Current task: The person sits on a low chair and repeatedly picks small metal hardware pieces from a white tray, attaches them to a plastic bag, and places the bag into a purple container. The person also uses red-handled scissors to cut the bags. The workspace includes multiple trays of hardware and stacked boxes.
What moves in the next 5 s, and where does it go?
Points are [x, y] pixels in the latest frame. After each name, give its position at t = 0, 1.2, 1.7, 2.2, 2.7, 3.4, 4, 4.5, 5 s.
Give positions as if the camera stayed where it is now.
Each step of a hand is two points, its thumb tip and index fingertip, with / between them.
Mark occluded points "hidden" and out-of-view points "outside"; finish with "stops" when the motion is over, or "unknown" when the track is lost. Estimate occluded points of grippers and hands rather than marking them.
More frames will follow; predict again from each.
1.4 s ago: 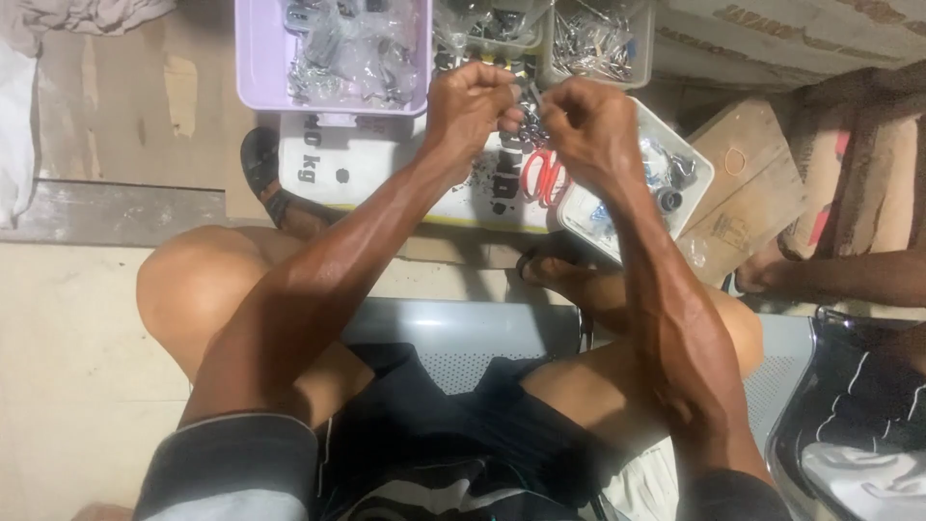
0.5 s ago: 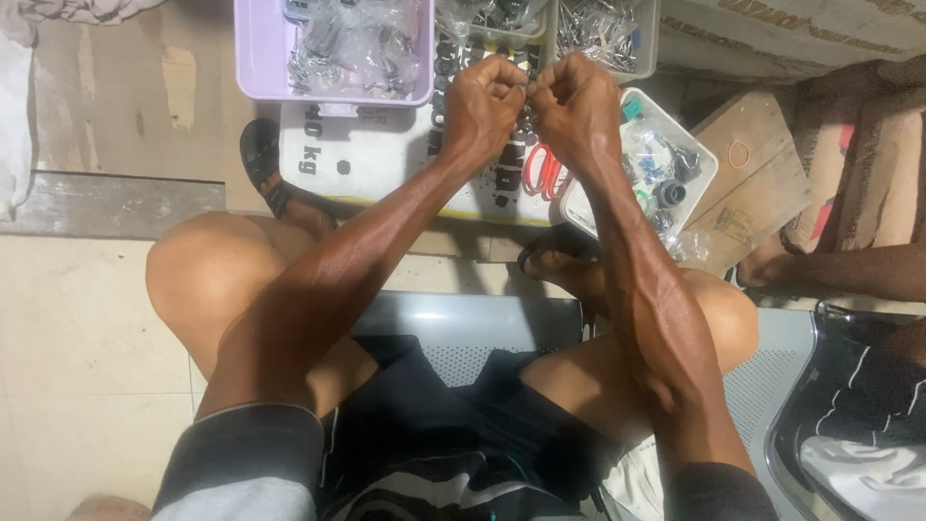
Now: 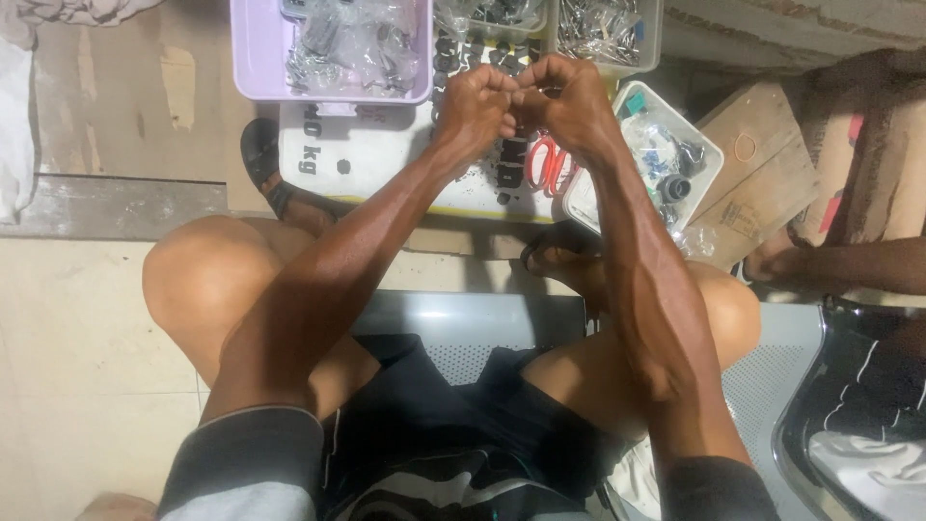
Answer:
silver roofing nail: hidden [548, 82] [534, 63] [512, 109] [520, 68] hidden hidden hidden hidden
left hand: [506, 96]/[514, 96] [521, 70]/[524, 80] [515, 77]/[514, 87] [504, 115]/[508, 124] [505, 64]/[507, 81] [494, 24]/[508, 40] [523, 59]/[531, 68] [526, 63]/[532, 80] [518, 57]/[526, 72]
right hand: [517, 97]/[520, 94] [561, 73]/[560, 84] [537, 63]/[541, 67] [514, 122]/[519, 128] [525, 73]/[530, 76] [592, 153]/[587, 144] [537, 103]/[537, 103] [572, 64]/[567, 66] [542, 63]/[546, 64]

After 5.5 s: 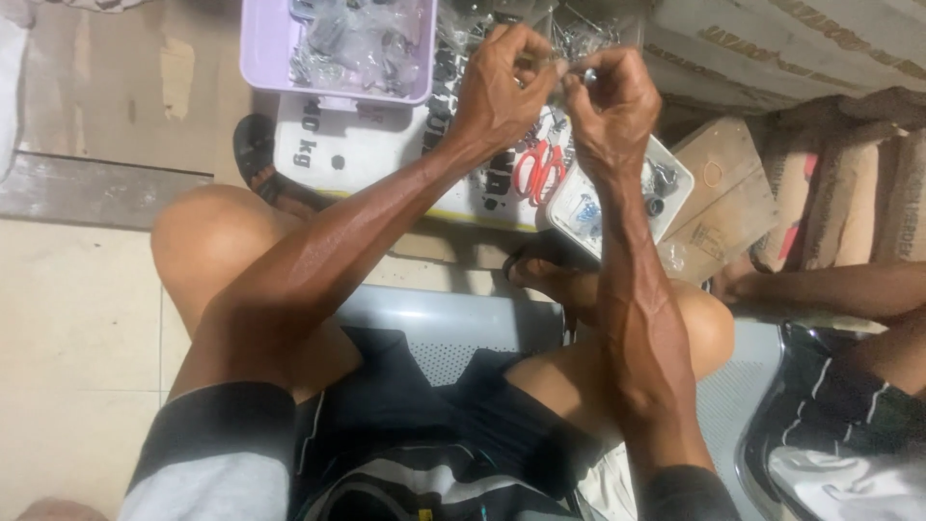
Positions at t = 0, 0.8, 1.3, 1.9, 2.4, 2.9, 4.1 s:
left hand: [559, 60]/[548, 59] [497, 107]/[515, 100] [553, 99]/[556, 104] [541, 98]/[550, 112] [524, 103]/[537, 122] [533, 91]/[539, 102] [529, 103]/[523, 95]
right hand: [579, 71]/[580, 71] [590, 189]/[595, 184] [569, 126]/[564, 125] [585, 112]/[585, 112] [556, 109]/[555, 115] [577, 105]/[574, 116] [546, 125]/[545, 129]

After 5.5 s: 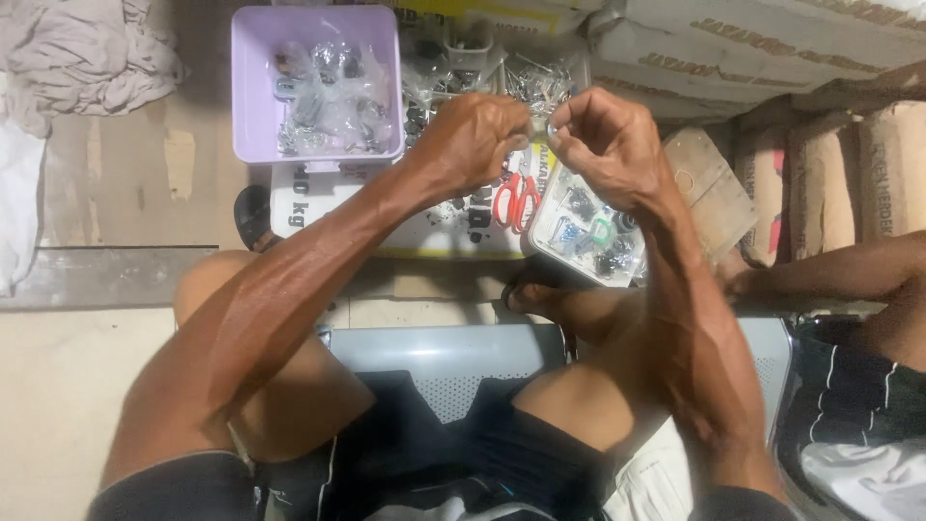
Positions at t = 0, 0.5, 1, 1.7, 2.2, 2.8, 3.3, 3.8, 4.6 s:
silver roofing nail: [548, 130] [536, 134] [536, 118] [517, 127] hidden hidden hidden hidden hidden
left hand: [522, 136]/[511, 148] [525, 149]/[539, 157] [519, 136]/[525, 140] [516, 130]/[514, 137] [472, 134]/[469, 139] [479, 161]/[475, 172] [555, 233]/[553, 230] [520, 191]/[511, 193] [482, 134]/[465, 128]
right hand: [552, 137]/[555, 133] [527, 143]/[527, 134] [536, 126]/[536, 123] [522, 132]/[521, 140] [578, 200]/[565, 206] [508, 190]/[497, 190] [557, 228]/[559, 225] [510, 168]/[511, 169] [504, 148]/[501, 150]

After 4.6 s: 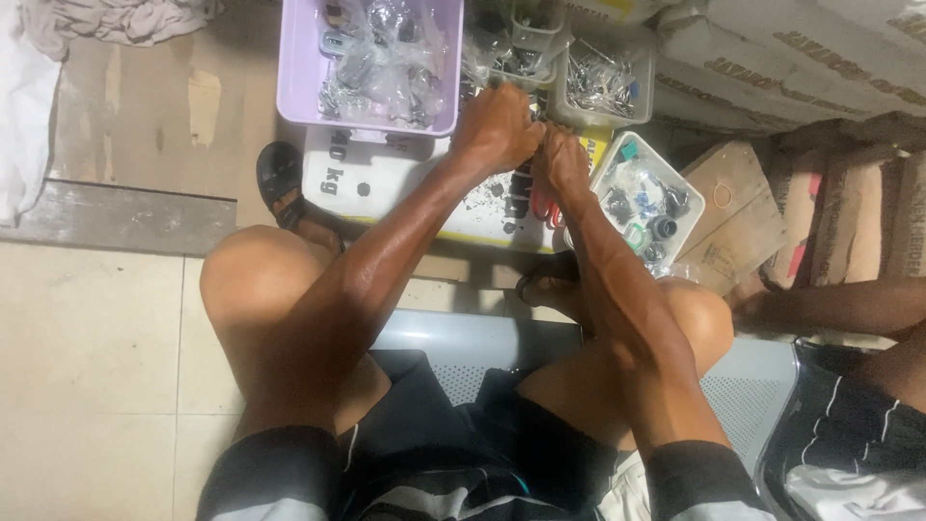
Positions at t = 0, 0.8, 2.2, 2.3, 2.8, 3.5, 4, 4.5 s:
silver roofing nail: hidden [544, 120] [601, 131] hidden hidden hidden hidden hidden
silver roofing nail: hidden hidden hidden hidden hidden hidden [565, 143] [581, 121]
left hand: [535, 122]/[516, 112] [523, 133]/[543, 103] [511, 108]/[521, 117] [509, 124]/[517, 139] [574, 123]/[572, 137] [556, 126]/[560, 132] [565, 140]/[573, 137] [549, 125]/[550, 137]
right hand: [547, 137]/[542, 139] [555, 122]/[553, 121] [606, 143]/[601, 144] [631, 161]/[618, 158] [642, 215]/[648, 209] [572, 156]/[567, 170] [574, 145]/[578, 142] [600, 114]/[599, 115]

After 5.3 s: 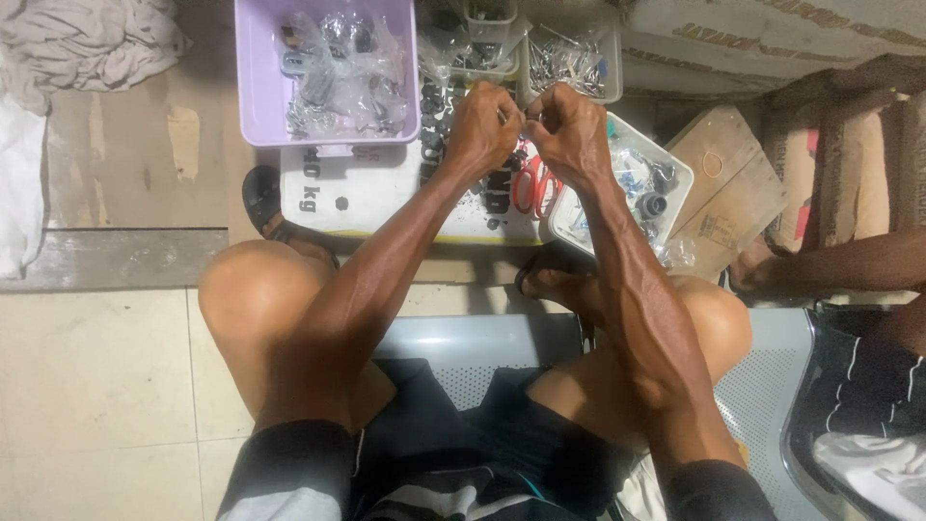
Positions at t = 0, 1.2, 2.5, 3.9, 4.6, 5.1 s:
left hand: [514, 113]/[514, 124] [511, 135]/[516, 119] [523, 114]/[520, 111] [493, 141]/[491, 148] [499, 129]/[503, 147] [501, 140]/[505, 146]
right hand: [539, 121]/[539, 119] [530, 162]/[527, 160] [536, 115]/[541, 115] [512, 151]/[515, 154] [537, 119]/[528, 115] [532, 124]/[527, 121]

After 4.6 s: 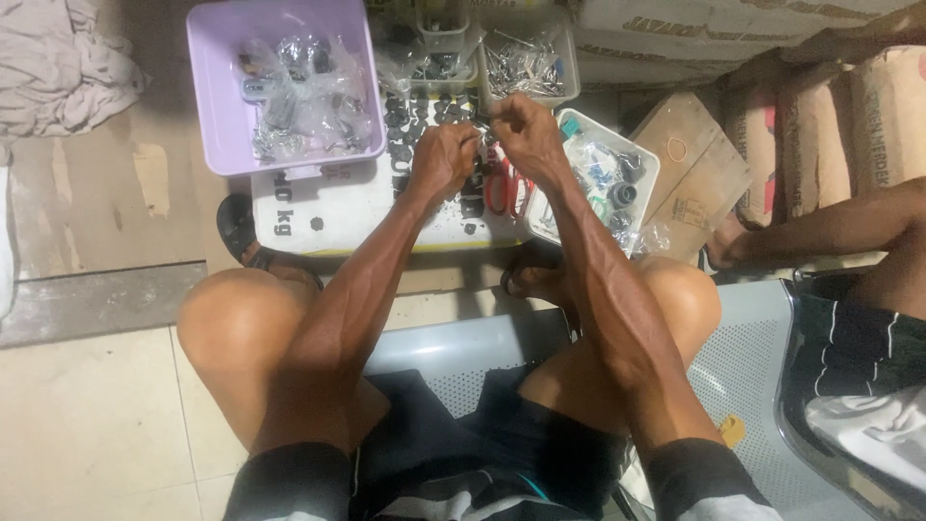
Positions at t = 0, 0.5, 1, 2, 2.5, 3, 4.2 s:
left hand: [466, 135]/[472, 153] [469, 145]/[474, 151] [478, 135]/[478, 127] [462, 137]/[462, 140] [442, 129]/[452, 136] [445, 134]/[449, 135] [471, 131]/[473, 119]
right hand: [501, 122]/[492, 119] [497, 127]/[492, 124] [490, 128]/[487, 122] [490, 139]/[490, 135] [563, 145]/[545, 143] [577, 140]/[581, 156] [510, 129]/[515, 129]

